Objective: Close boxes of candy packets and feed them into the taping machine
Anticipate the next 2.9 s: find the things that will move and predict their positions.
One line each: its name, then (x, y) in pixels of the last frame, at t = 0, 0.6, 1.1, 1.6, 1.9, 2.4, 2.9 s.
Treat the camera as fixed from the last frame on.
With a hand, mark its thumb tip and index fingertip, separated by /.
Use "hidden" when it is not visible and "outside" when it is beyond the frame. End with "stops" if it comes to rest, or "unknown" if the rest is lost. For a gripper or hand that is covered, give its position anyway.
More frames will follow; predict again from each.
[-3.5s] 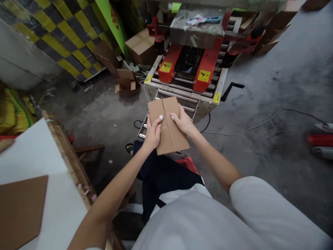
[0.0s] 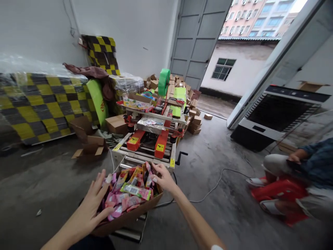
cardboard candy box: (130, 197) (130, 188) (130, 189) (130, 190) (129, 189) (132, 187) (129, 189)
left hand: (109, 201)/(108, 179) (135, 205)/(134, 180) (130, 207)/(134, 177) (126, 193)/(122, 180) (126, 193)/(113, 180) (131, 189)/(132, 179) (127, 187)/(117, 171)
right hand: (149, 176)/(149, 162) (140, 204)/(135, 174) (151, 201)/(143, 185) (143, 183)/(136, 170) (135, 185)/(129, 182) (131, 186)/(131, 182) (131, 183)/(132, 178)

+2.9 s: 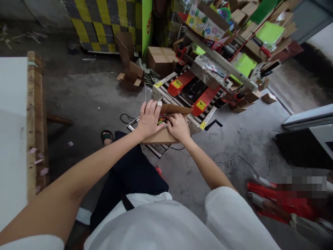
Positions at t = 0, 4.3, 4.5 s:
left hand: (165, 122)/(160, 104) (148, 144)/(149, 145) (140, 141)/(126, 116)
right hand: (168, 120)/(167, 117) (189, 123)/(183, 122) (196, 124)/(191, 116)

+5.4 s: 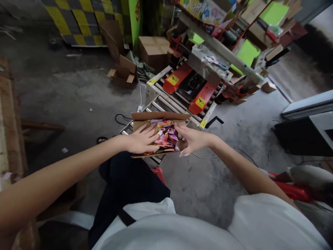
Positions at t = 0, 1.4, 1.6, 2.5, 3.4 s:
left hand: (158, 145)/(160, 134) (166, 152)/(166, 129) (167, 151)/(165, 130) (155, 154)/(161, 120) (165, 123)/(166, 111)
right hand: (180, 158)/(170, 124) (171, 131)/(172, 116) (161, 126)/(163, 104) (162, 138)/(159, 124) (173, 114)/(177, 101)

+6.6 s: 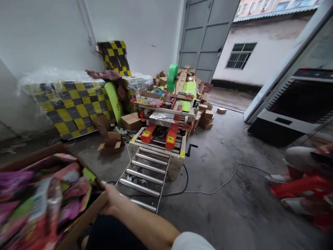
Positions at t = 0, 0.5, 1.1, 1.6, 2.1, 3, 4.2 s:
cardboard candy box: hidden (136, 177) (149, 170) (147, 173) (146, 172) (144, 172) (150, 184)

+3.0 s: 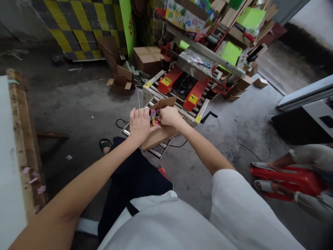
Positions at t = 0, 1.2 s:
cardboard candy box: (156, 125) (160, 138)
left hand: (161, 125)/(149, 109) (159, 124)/(160, 116)
right hand: (157, 118)/(161, 117) (166, 140)/(180, 128)

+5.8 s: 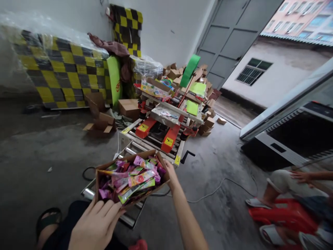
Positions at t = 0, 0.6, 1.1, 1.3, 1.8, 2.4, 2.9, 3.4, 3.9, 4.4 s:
cardboard candy box: (130, 181) (133, 178) (134, 176) (133, 175) (135, 173) (134, 174) (138, 182) (139, 169) (138, 169) (139, 167)
left hand: (119, 207)/(121, 207) (126, 211)/(122, 198) (125, 189)/(130, 182) (123, 188)/(122, 173) (130, 183)/(132, 168) (135, 179)/(132, 175) (136, 186)/(129, 166) (145, 187)/(128, 163) (130, 158)/(130, 152) (136, 167)/(133, 154)
right hand: (159, 155)/(156, 158) (156, 186)/(149, 172) (146, 182)/(147, 174) (149, 177)/(147, 166) (131, 178)/(136, 178) (137, 166)/(142, 149) (140, 178)/(143, 173) (149, 156)/(154, 148) (141, 162)/(148, 149) (142, 163)/(146, 150)

